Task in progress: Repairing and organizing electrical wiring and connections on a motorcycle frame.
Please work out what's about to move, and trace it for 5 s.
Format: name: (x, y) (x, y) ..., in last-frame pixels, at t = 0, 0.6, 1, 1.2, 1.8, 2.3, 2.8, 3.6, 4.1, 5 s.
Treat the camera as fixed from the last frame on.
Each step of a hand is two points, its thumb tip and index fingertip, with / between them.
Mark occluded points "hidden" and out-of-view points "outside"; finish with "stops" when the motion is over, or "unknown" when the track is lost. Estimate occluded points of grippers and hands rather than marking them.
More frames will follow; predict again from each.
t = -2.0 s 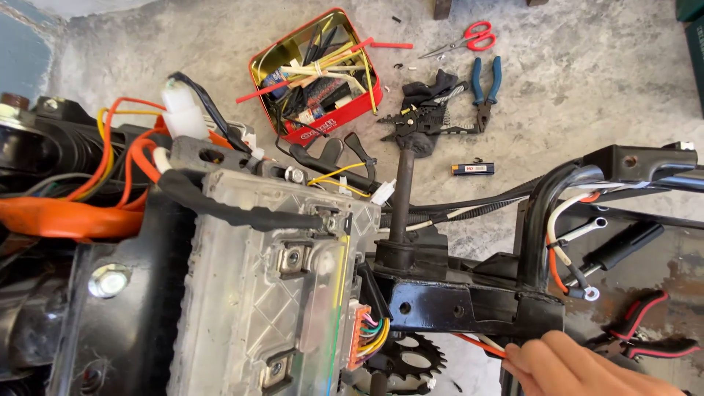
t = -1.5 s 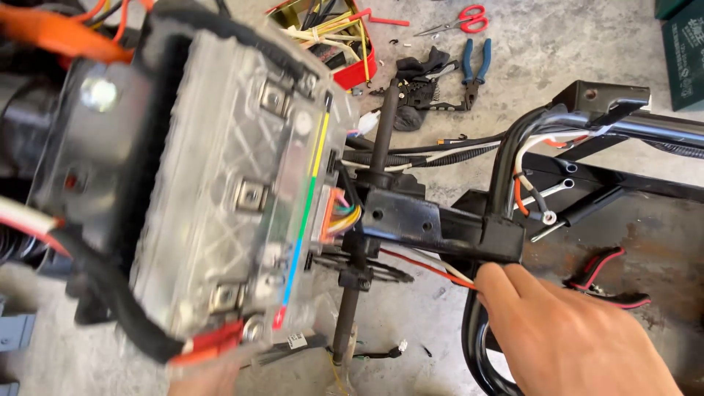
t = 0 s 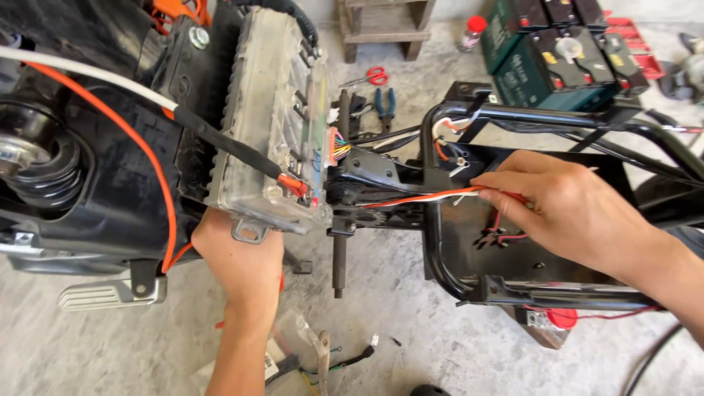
orange and white wire pair with ring terminals: (429, 198) (436, 208) (436, 211) (437, 209) (436, 209) (431, 219) (409, 237) (326, 254) (319, 274) (295, 299)
left hand: (271, 196)/(250, 183) (274, 193)/(253, 180) (274, 195)/(254, 181) (274, 197)/(256, 185) (278, 197)/(258, 184) (280, 203)/(259, 189) (268, 216)/(256, 208) (314, 248)/(319, 240) (303, 257)/(322, 258) (290, 281)/(290, 238)
right hand: (486, 197)/(487, 182) (489, 230)/(493, 211) (485, 238)/(479, 220) (481, 240)/(481, 220) (483, 237)/(482, 201) (510, 233)/(497, 186) (474, 233)/(462, 211) (395, 303)/(400, 242) (383, 332)/(386, 287) (382, 382)/(367, 348)

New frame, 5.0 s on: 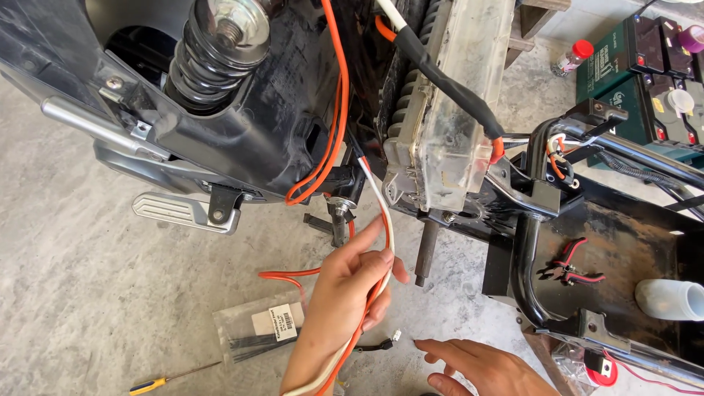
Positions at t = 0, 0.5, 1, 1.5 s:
orange and white wire pair with ring terminals: (383, 275) (486, 272) (524, 245) (540, 241)
left hand: (387, 256)/(386, 212) (489, 268)/(464, 213) (493, 240)/(553, 243) (568, 243)/(595, 279)
right hand: (434, 382)/(421, 343) (555, 319)/(536, 286) (622, 204)/(557, 208) (556, 277)/(530, 273)

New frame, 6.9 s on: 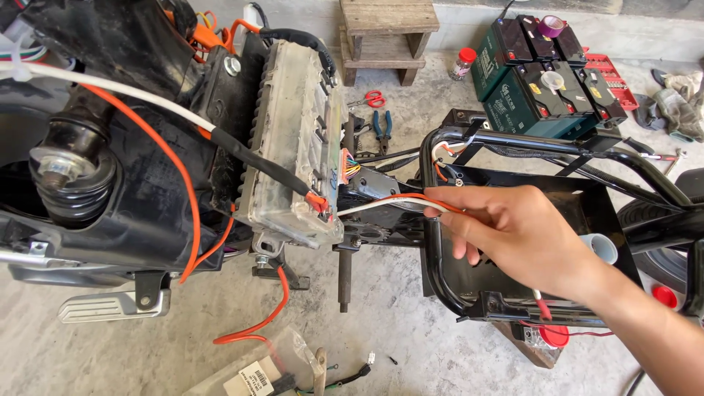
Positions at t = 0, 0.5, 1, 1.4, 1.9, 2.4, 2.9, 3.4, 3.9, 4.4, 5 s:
orange and white wire pair with ring terminals: (424, 201) (428, 248) (343, 331) (317, 329) (318, 309) (318, 286) (330, 293) (331, 270) (346, 279) (357, 291) (357, 284)
right hand: (445, 228)/(420, 207) (472, 285)/(447, 240) (379, 376)/(360, 343) (356, 363)/(346, 339) (370, 331)/(366, 312) (379, 317)/(377, 294) (400, 316)/(392, 275) (393, 268)/(398, 263) (422, 256)/(436, 243) (453, 253)/(463, 239) (462, 240)/(470, 231)

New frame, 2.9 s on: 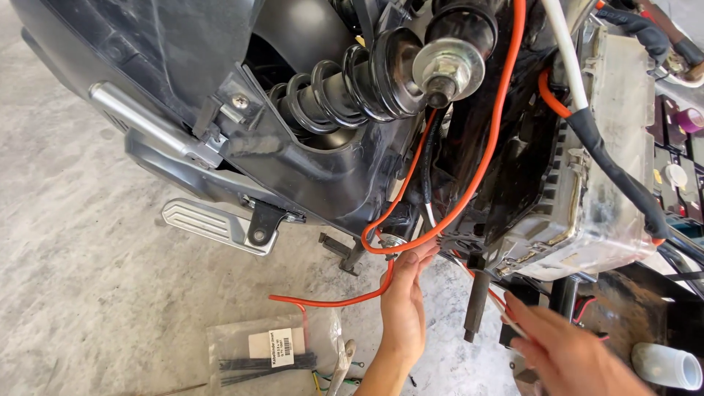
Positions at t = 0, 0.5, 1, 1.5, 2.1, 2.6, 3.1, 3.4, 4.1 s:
orange and white wire pair with ring terminals: (491, 295) (516, 272) (586, 287) (578, 299) (567, 293) (603, 294) (616, 273) (660, 271) (585, 303)
left hand: (410, 258)/(432, 240) (411, 254)/(439, 234) (421, 271)/(443, 229) (454, 271)/(430, 219) (445, 250)/(444, 222) (439, 241)/(459, 203) (429, 215)/(439, 194) (453, 246)/(450, 220) (453, 377)/(437, 353)
right hand: (507, 339)/(507, 294) (533, 291)/(531, 287) (613, 298)/(621, 290) (612, 303)/(623, 293) (620, 293)/(624, 286) (671, 308)/(671, 287) (693, 278)/(689, 264) outside (597, 362)/(598, 345)

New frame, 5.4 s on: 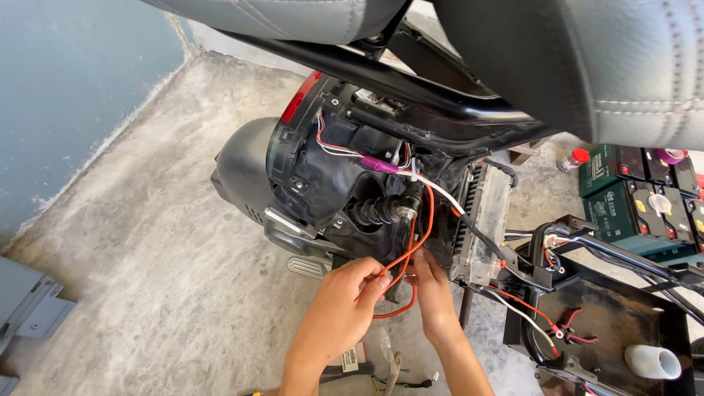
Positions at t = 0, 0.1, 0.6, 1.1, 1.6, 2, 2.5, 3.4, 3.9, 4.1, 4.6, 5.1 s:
looped orange wire: (409, 251) (406, 253) (408, 251) (417, 237) (424, 213) (429, 209) (427, 219) (427, 221) (425, 217) (426, 218) (421, 214) (420, 211)
left hand: (388, 276)/(382, 282) (386, 276)/(380, 282) (396, 269)/(392, 279) (399, 261)/(399, 273) (422, 226)/(409, 229) (432, 220)/(427, 229) (433, 221)/(438, 226) (430, 236)/(426, 230) (426, 231)/(425, 231) (426, 234)/(424, 236) (427, 233)/(424, 237) (424, 232)/(425, 222)
right hand: (418, 253)/(406, 246) (418, 250)/(408, 241) (417, 254)/(417, 234) (409, 250)/(397, 245) (406, 255)/(401, 245) (415, 257)/(411, 244) (410, 280)/(428, 254) (425, 252)/(430, 241) (424, 262)/(440, 242) (426, 248)/(437, 227) (415, 256)/(421, 235) (418, 253)/(417, 234)

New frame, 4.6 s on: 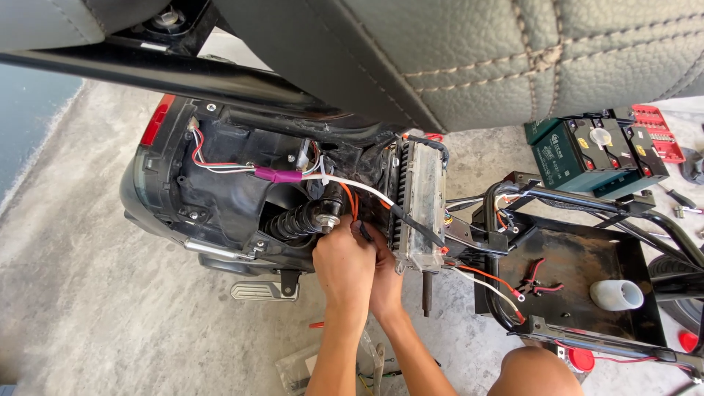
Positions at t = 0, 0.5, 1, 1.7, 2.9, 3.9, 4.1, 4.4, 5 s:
looped orange wire: (353, 205) (351, 202) (355, 204) (352, 201) (339, 196) (352, 213) (349, 216) (349, 216) (344, 223)
left hand: (358, 227)/(357, 230) (356, 225)/(356, 214) (364, 217)/(361, 218) (368, 217)/(364, 220) (345, 204)/(359, 201) (233, 309)/(233, 292) (150, 382)/(153, 360) outside (354, 349)/(365, 349)
right hand: (358, 250)/(361, 225) (360, 246)/(356, 225) (364, 272)/(380, 248) (380, 256)/(377, 249) (354, 255)/(354, 251) (359, 225)/(352, 239) (356, 229)/(350, 242) (354, 227)/(349, 238) (351, 225)/(346, 236)

